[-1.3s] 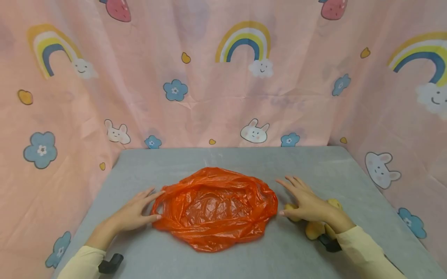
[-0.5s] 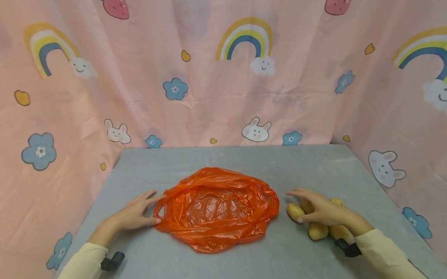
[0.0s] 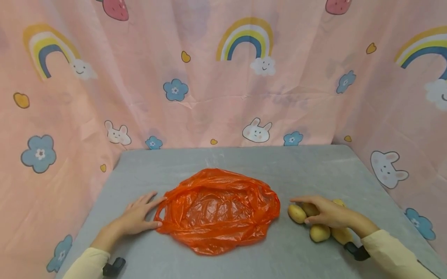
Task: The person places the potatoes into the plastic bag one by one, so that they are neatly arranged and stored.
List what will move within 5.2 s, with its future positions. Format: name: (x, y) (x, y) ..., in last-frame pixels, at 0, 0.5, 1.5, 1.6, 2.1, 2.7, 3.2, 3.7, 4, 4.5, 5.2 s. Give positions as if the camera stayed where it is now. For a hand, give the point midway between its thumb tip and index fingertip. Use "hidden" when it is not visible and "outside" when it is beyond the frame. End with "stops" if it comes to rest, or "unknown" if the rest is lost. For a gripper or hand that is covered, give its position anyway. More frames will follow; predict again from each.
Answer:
small yellow potato: (297, 213) (297, 214) (293, 198) (292, 197) (282, 192) (266, 185) (251, 185) (236, 183) (228, 183) (213, 183) (191, 201)
right hand: (300, 209) (299, 212) (297, 195) (296, 195) (286, 191) (271, 185) (255, 185) (240, 183) (232, 182) (218, 184) (196, 200)

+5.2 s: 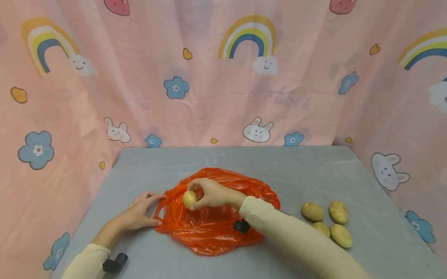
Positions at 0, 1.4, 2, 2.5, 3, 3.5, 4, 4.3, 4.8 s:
small yellow potato: (190, 200) (182, 208) stops
right hand: (195, 199) (187, 207) (197, 198) (216, 199) (227, 202) (244, 201) (261, 201) (275, 198) (294, 193)

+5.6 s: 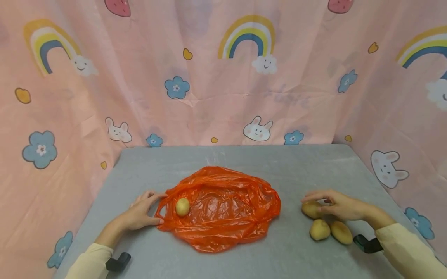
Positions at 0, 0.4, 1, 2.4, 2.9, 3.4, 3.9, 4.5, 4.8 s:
brownish potato: (312, 209) (312, 209) (310, 209) (302, 193) (290, 188) (274, 186) (259, 186) (245, 185) (236, 184)
right hand: (313, 205) (314, 205) (312, 205) (306, 190) (294, 185) (278, 184) (264, 185) (249, 183) (240, 182)

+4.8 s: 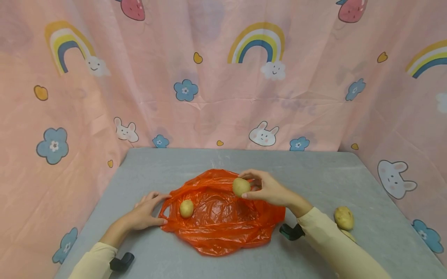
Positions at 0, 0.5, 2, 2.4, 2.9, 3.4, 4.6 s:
brownish potato: (242, 188) (226, 185) (200, 209) stops
right hand: (245, 186) (230, 184) (204, 208) (204, 208) (204, 208) (203, 208) (208, 202)

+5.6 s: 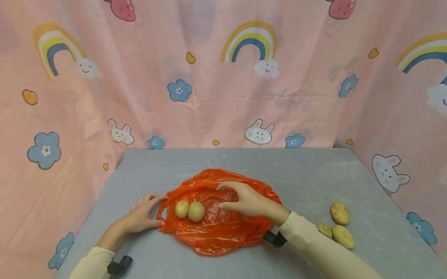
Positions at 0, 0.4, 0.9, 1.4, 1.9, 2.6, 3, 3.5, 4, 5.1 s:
right hand: (223, 197) (231, 197) (244, 198) (257, 198) (275, 198) (296, 197) (307, 194) (325, 189) (335, 188) (339, 202)

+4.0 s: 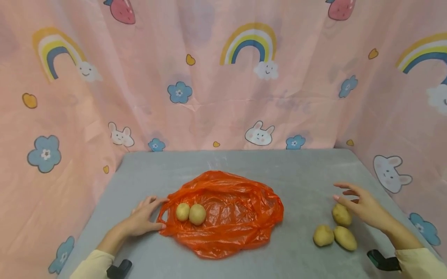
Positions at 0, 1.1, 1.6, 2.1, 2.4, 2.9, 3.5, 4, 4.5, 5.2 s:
speckled yellow potato: (342, 215) (342, 215) (342, 214) (342, 214) (342, 214) (339, 201) (317, 199) (300, 193) (286, 192) (270, 194)
right hand: (337, 189) (341, 204) (343, 209) (343, 211) (343, 210) (338, 198) (318, 195) (302, 191) (289, 190) (273, 193)

